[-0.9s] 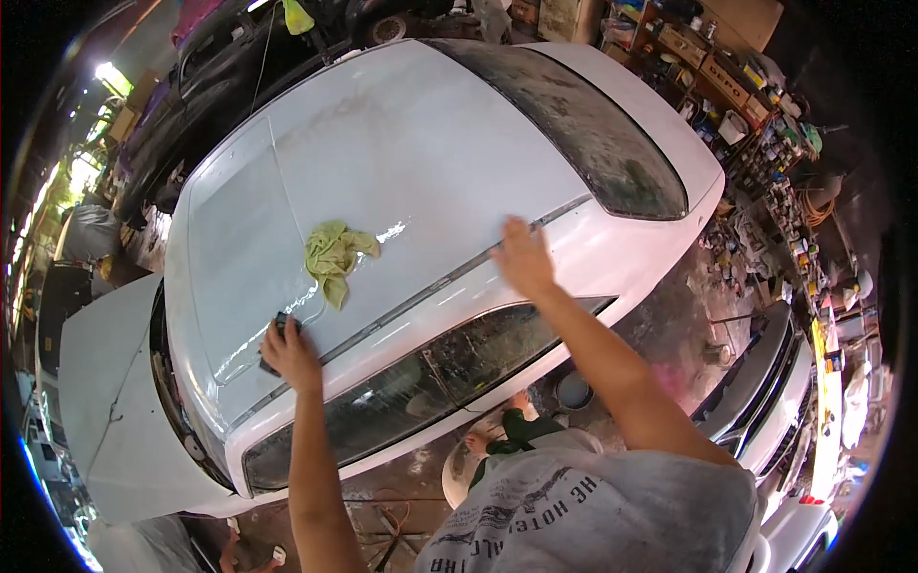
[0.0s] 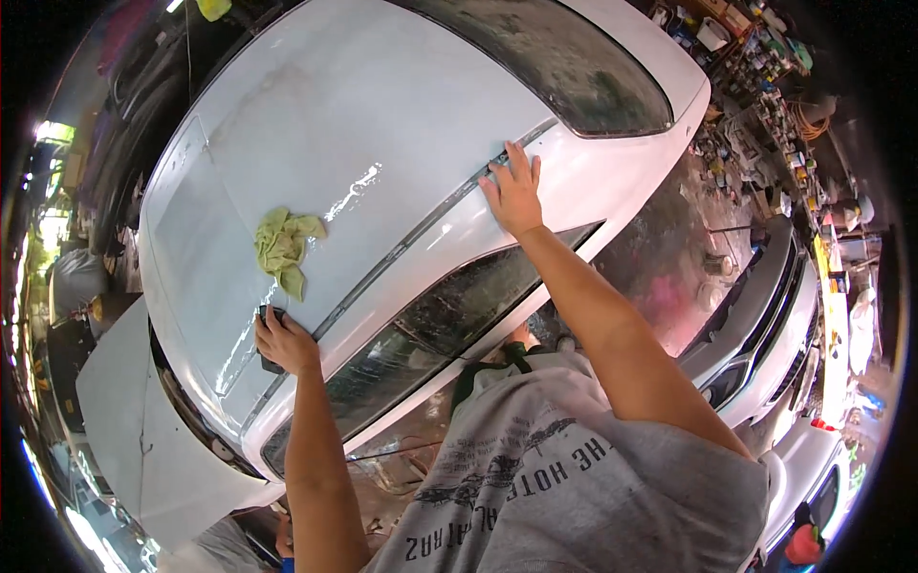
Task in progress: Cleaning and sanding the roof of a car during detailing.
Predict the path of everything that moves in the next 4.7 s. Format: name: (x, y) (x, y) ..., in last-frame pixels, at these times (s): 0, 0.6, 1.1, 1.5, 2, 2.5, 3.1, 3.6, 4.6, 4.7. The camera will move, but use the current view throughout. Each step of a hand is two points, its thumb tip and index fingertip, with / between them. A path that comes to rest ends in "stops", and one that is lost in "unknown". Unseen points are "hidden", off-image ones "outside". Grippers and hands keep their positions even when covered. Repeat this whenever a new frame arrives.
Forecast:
right hand: (480, 182)/(490, 165) (481, 182)/(489, 168) (556, 137)/(557, 126) (545, 134)/(541, 125) (533, 156)/(521, 152) (517, 171)/(503, 168) (494, 195)/(479, 188) (444, 236)/(433, 233) (434, 238)/(430, 237) (416, 255)/(412, 252)

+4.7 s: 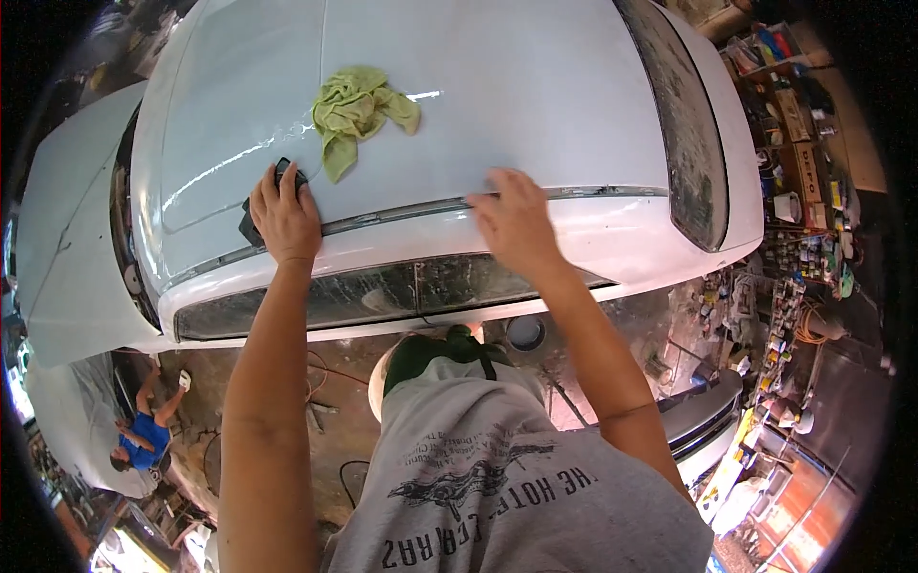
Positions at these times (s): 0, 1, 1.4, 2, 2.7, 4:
right hand: (484, 213)/(479, 206) (390, 230)/(390, 227) (450, 213)/(450, 210) (552, 202)/(558, 184) (490, 206)/(490, 205) (509, 227)/(513, 207)

